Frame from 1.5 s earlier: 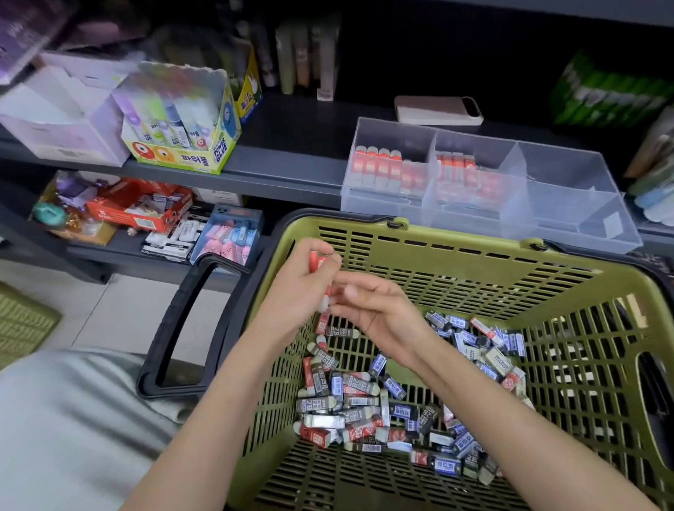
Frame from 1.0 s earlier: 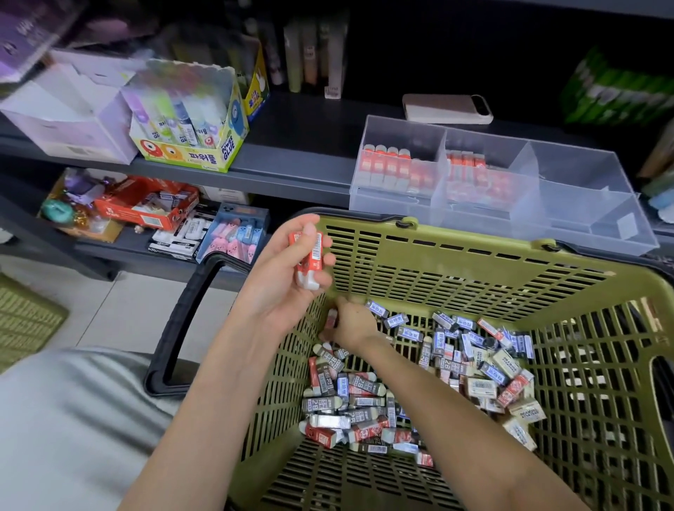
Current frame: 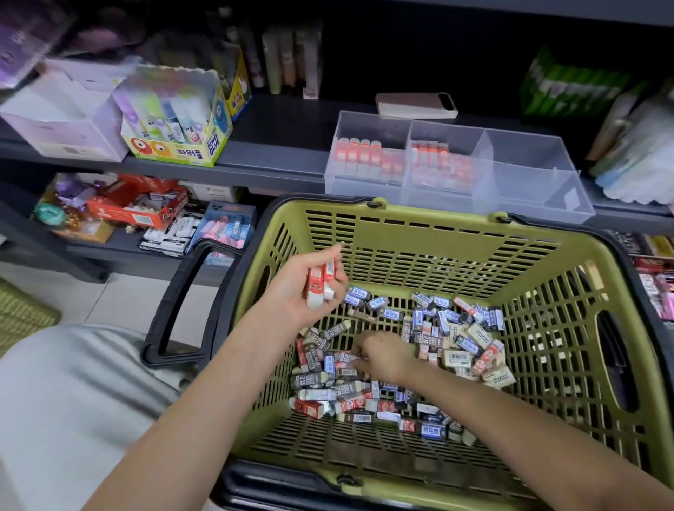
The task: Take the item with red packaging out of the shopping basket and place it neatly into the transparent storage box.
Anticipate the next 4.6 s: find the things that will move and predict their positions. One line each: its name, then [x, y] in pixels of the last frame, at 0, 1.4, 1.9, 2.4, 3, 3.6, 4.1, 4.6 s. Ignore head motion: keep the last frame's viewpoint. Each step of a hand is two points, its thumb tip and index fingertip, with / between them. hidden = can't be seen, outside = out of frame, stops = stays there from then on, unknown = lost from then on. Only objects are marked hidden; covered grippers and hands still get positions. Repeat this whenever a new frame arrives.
bunch of red-sleeved erasers: [320, 283] [343, 295] [339, 286] [349, 289] [379, 258] [373, 158] [384, 157] [392, 159]
red-sleeved eraser: [353, 402] [353, 402] [353, 402] [353, 404] [427, 293] [485, 128] [456, 156] [459, 158]
red-sleeved eraser: hidden hidden hidden hidden [411, 234] [395, 133] [405, 133] [420, 138]
left hand: [347, 250]/[344, 259] [367, 249]/[356, 261] [365, 272]/[361, 261] [380, 281]/[370, 276] [427, 232]/[414, 232] [402, 123]/[404, 131] [412, 122]/[413, 127] [428, 123]/[420, 137]
right hand: [348, 360]/[358, 353] [388, 293]/[391, 290] [381, 408]/[368, 384] [365, 418]/[367, 399] [412, 271]/[400, 260] [489, 111]/[497, 108] [450, 135]/[461, 140] [451, 111]/[451, 129]

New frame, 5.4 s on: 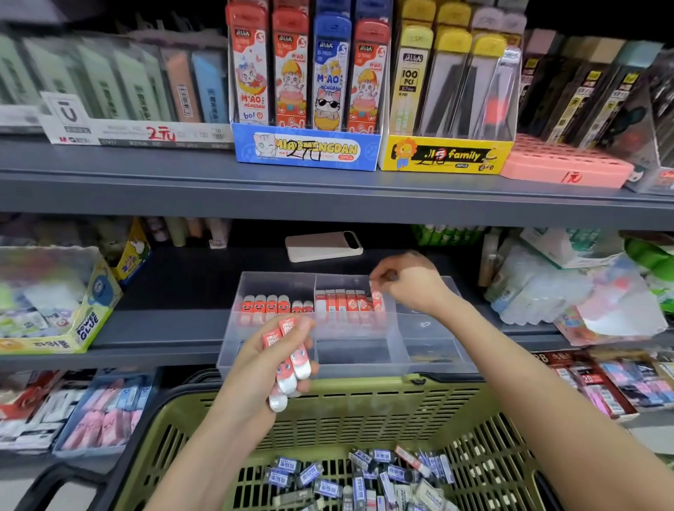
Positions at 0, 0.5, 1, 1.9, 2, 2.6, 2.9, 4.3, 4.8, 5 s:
bunch of red-sleeved erasers: [286, 358] [291, 344] [320, 345] [192, 332] [195, 335] [194, 339] [195, 339] [229, 315] [196, 329] [194, 333]
red-sleeved eraser: hidden hidden hidden hidden hidden hidden hidden [307, 285] [299, 297] [298, 297]
left hand: [314, 324]/[321, 326] [310, 302]/[330, 298] [343, 293]/[358, 308] [196, 286]/[201, 291] [201, 291]/[207, 295] [199, 292]/[206, 296] [200, 292]/[208, 295] [257, 274]/[265, 278] [212, 286]/[215, 290] [209, 292]/[214, 293]
right hand: [382, 276]/[369, 277] [375, 281]/[376, 278] [328, 327]/[322, 310] [291, 286]/[290, 287] [296, 283]/[297, 279] [294, 290]/[290, 296] [282, 301]/[287, 293] [305, 283]/[304, 274] [291, 279]/[281, 275] [287, 285]/[278, 279]

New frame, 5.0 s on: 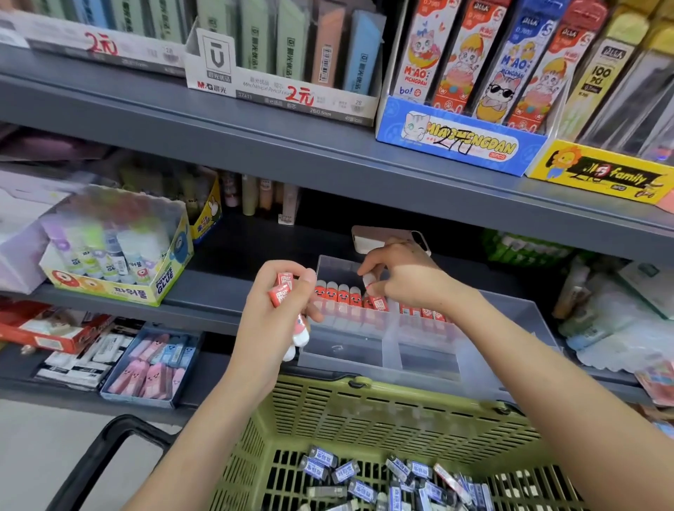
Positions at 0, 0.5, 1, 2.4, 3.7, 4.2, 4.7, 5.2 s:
bunch of red-sleeved erasers: [290, 314] [290, 312] [294, 312] [273, 323] hidden hidden hidden hidden
red-sleeved eraser: [375, 293] [380, 302] [380, 303] hidden hidden hidden [380, 306] [380, 306]
red-sleeved eraser: hidden hidden hidden hidden [276, 333] [289, 323] [357, 273] [347, 296]
left hand: [312, 274]/[314, 276] [311, 274]/[313, 275] [298, 257]/[322, 269] [282, 286]/[301, 281] [271, 292]/[283, 283] [282, 294]/[280, 269] [313, 305]/[310, 270] [335, 319]/[315, 275]
right hand: [366, 278]/[355, 270] [374, 278]/[372, 282] [374, 276]/[375, 290] [303, 258]/[303, 275] [330, 276]/[344, 287] [327, 271]/[327, 281] [377, 260]/[366, 256] [353, 285]/[351, 285]

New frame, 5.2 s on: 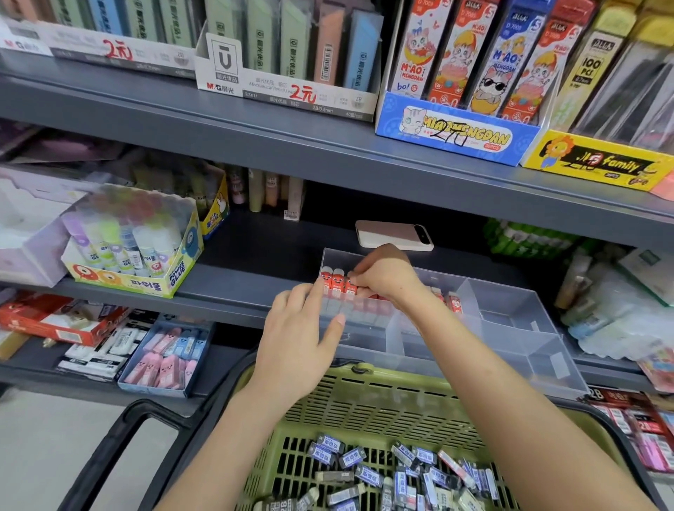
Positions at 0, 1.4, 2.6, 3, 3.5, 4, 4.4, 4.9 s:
bunch of red-sleeved erasers: hidden outside outside outside [263, 475] [270, 475] [285, 503] [355, 476]
left hand: [339, 307]/[320, 266] [259, 426]/[270, 407] [276, 438]/[278, 413] [341, 472]/[347, 476] [278, 423]/[298, 447] [290, 425]/[305, 450] [339, 473]/[322, 467] [388, 477]/[382, 469]
right hand: [357, 276]/[355, 277] outside outside outside/[303, 492] outside outside outside outside

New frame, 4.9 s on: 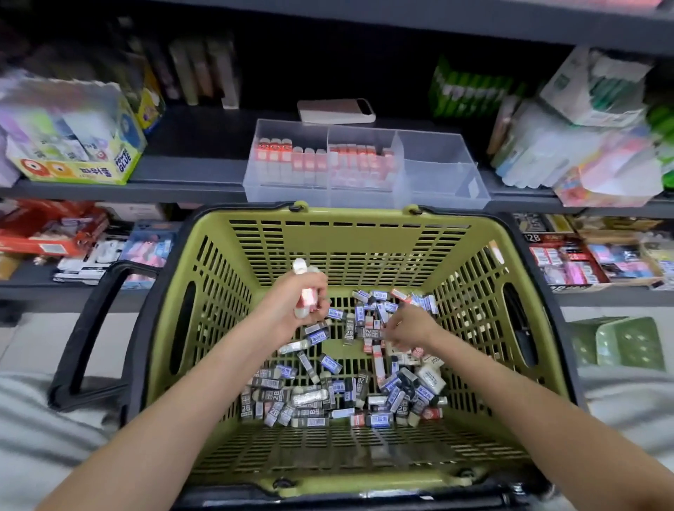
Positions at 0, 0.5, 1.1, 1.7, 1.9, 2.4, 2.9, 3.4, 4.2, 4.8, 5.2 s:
bunch of red-sleeved erasers: [305, 289] [304, 283] [316, 314] [319, 335] [317, 334] [320, 333] [317, 322] [318, 300] [289, 144] [281, 145] [281, 145]
red-sleeved eraser: hidden [368, 336] [368, 346] [327, 341] hidden hidden hidden hidden hidden hidden hidden
red-sleeved eraser: hidden hidden hidden hidden hidden [385, 326] [381, 328] [372, 301] [389, 154] [382, 161] [384, 160]
left hand: [331, 286]/[327, 282] [330, 278]/[324, 273] [346, 302]/[337, 304] [342, 319]/[334, 320] [340, 320]/[329, 321] [345, 317]/[338, 321] [341, 307]/[335, 312] [341, 282]/[334, 287] [317, 116]/[306, 123] [301, 115]/[299, 125] [300, 117]/[299, 126]
right hand: [384, 334]/[390, 335] [358, 344]/[393, 345] [361, 338]/[368, 349] [352, 339]/[369, 355] [346, 337]/[355, 352] [380, 325]/[387, 314] [374, 345]/[385, 310] [373, 311]/[375, 310] [375, 154]/[387, 148] [378, 152]/[384, 146] [375, 149]/[380, 144]

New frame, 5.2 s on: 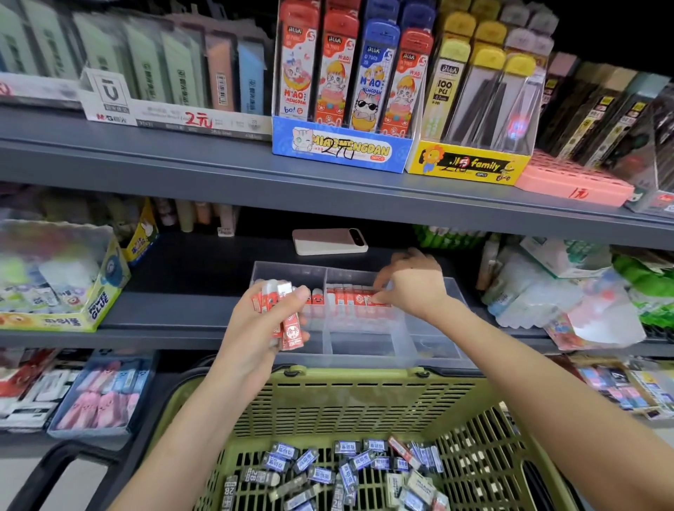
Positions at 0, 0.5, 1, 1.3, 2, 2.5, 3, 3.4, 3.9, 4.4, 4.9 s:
bunch of red-sleeved erasers: [281, 313] [277, 308] [268, 311] [260, 305] [271, 301] [257, 306] [255, 320] [222, 313] [215, 308] [219, 317] [230, 313]
red-sleeved eraser: hidden [285, 317] [341, 270] [334, 289] [333, 290] [332, 291] hidden hidden hidden hidden hidden
red-sleeved eraser: hidden hidden [282, 325] [273, 318] [285, 306] [348, 292] hidden hidden hidden hidden hidden
red-sleeved eraser: hidden hidden hidden hidden hidden [272, 306] [287, 304] [326, 269] [305, 292] [295, 297] hidden
red-sleeved eraser: hidden hidden hidden hidden hidden hidden hidden hidden [222, 298] [243, 290] [261, 292]
left hand: [306, 294]/[300, 285] [284, 272]/[294, 279] [283, 281]/[283, 284] [271, 274]/[270, 278] [280, 269]/[285, 274] [270, 273]/[285, 279] [275, 284]/[299, 285] [248, 282]/[252, 287] [220, 294]/[227, 282] [236, 288]/[248, 286] [257, 285]/[265, 286]
right hand: [371, 291]/[376, 284] [315, 290]/[324, 304] [337, 284]/[339, 299] [331, 300]/[349, 296] [272, 325]/[287, 325] [348, 286]/[372, 299] [302, 287]/[314, 306] [329, 282]/[329, 287] [300, 296]/[303, 296] [292, 291]/[299, 294] [262, 274]/[259, 280]

